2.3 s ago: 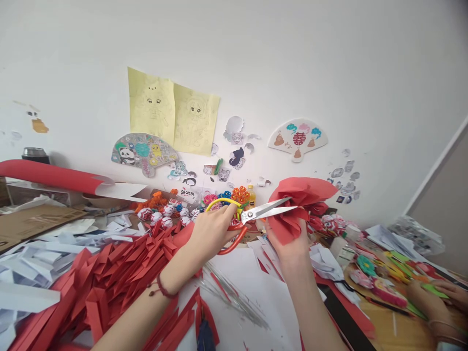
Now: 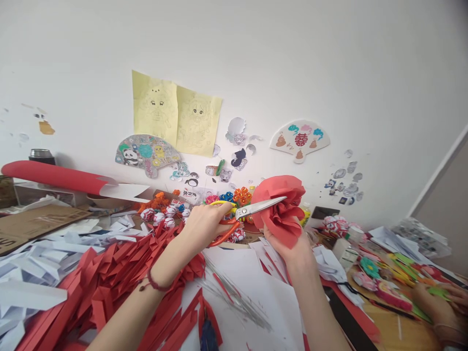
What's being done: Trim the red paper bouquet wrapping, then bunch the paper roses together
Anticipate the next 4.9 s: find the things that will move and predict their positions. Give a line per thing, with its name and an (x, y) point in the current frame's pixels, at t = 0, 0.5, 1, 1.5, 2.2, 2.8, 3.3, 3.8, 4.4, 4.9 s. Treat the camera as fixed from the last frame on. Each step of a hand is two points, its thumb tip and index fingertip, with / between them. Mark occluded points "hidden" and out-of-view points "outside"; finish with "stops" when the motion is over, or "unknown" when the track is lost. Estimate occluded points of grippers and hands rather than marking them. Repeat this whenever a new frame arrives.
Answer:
scissors with yellow and orange handles: (242, 212) (230, 199) (224, 212) (228, 221) (252, 216) (248, 215) (250, 215) (248, 216) (248, 211) (249, 213)
paper rose bouquet in red wrapping: (293, 206) (302, 205) (313, 189) (317, 190) (333, 210) (332, 213) (333, 216) (322, 213) (315, 210) (311, 206)
left hand: (236, 221)/(226, 218) (231, 209)/(222, 203) (222, 218)/(212, 216) (228, 226)/(215, 227) (259, 230)/(242, 235) (260, 225)/(245, 242) (260, 229)/(241, 240) (256, 228)/(239, 237) (250, 225)/(230, 230) (250, 223)/(228, 228)

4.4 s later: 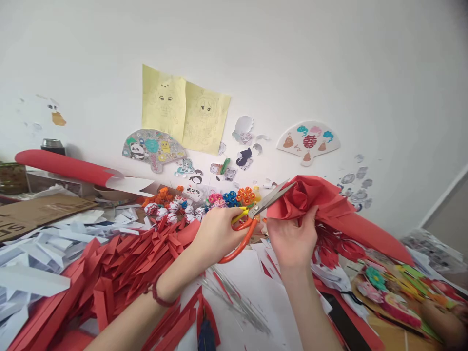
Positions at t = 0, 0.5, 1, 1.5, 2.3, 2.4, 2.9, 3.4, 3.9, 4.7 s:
paper rose bouquet in red wrapping: (325, 214) (321, 210) (322, 210) (323, 211) (320, 215) (320, 214) (318, 212) (315, 209) stops
left hand: (255, 226)/(234, 230) (255, 223)/(232, 227) (251, 223)/(233, 229) (254, 225)/(234, 232) (250, 226)/(231, 233) (250, 225)/(232, 233) (255, 226)/(233, 233) (254, 226)/(242, 221) (253, 223)/(238, 227) (251, 223)/(235, 228)
right hand: (317, 204)/(299, 190) (314, 205)/(299, 194) (315, 204)/(299, 192) (316, 204)/(299, 192) (307, 203)/(292, 190) (306, 203)/(291, 190) (303, 202)/(290, 191) (306, 203)/(294, 195) (300, 203)/(287, 192) (304, 205)/(293, 195)

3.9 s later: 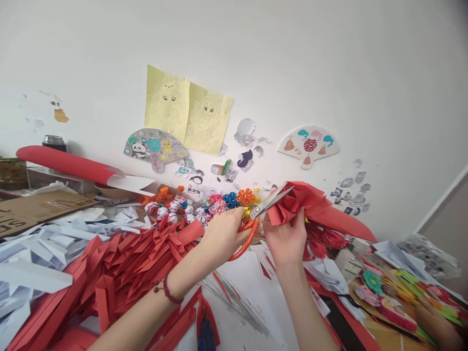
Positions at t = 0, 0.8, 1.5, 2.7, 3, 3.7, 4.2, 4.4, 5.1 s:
left hand: (255, 224)/(241, 227) (253, 224)/(237, 228) (253, 226)/(237, 232) (255, 224)/(243, 227) (256, 225)/(243, 230) (255, 228)/(240, 233) (255, 226)/(242, 218) (257, 224)/(245, 218) (256, 225)/(243, 226)
right hand: (301, 205)/(289, 195) (305, 207)/(294, 197) (303, 206)/(293, 198) (306, 206)/(296, 197) (306, 206)/(296, 196) (308, 206)/(297, 194) (312, 206)/(302, 195) stops

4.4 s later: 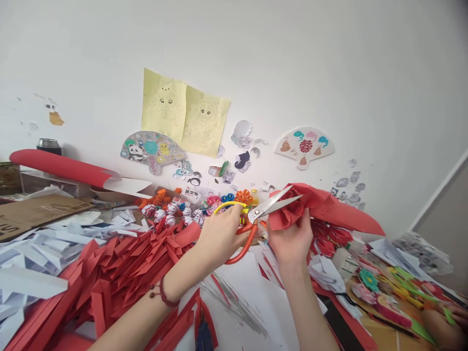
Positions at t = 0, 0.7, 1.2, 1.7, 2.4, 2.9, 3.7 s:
left hand: (253, 225)/(242, 219) (252, 226)/(239, 227) (254, 227)/(239, 228) (253, 225)/(236, 229) (252, 226)/(241, 226) (251, 224)/(237, 230) (252, 226)/(234, 233)

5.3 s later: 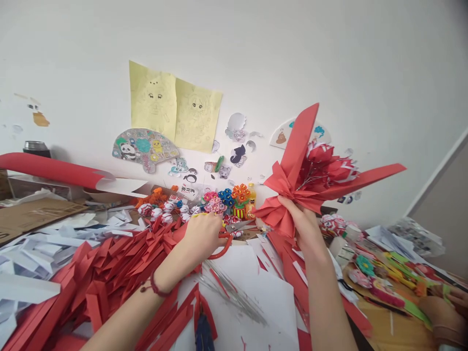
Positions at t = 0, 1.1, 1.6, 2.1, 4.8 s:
scissors with yellow and orange handles: (223, 234) (176, 188) (148, 180) (167, 185) (195, 185)
paper rose bouquet in red wrapping: (311, 182) (269, 210) (272, 223) (271, 223) (286, 215)
left hand: (225, 236)/(216, 233) (177, 199)/(156, 204) (150, 198)/(113, 205) (164, 203)/(137, 204) (191, 200)/(177, 199)
right hand: (284, 197)/(288, 188) (253, 232)/(255, 233) (249, 249)/(252, 243) (251, 249)/(254, 243) (258, 230)/(256, 227)

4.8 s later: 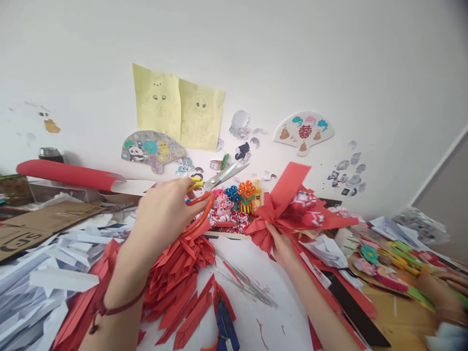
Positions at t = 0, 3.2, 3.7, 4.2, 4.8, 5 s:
scissors with yellow and orange handles: (210, 184) (245, 205) (246, 205) (245, 202) (241, 203) (238, 202)
paper rose bouquet in red wrapping: (292, 209) hidden (294, 199) (301, 194) (293, 196) (294, 196)
left hand: (208, 198)/(194, 197) (234, 205)/(227, 200) (236, 207)/(230, 201) (233, 204)/(232, 196) (224, 201)/(225, 199) (220, 200)/(221, 199)

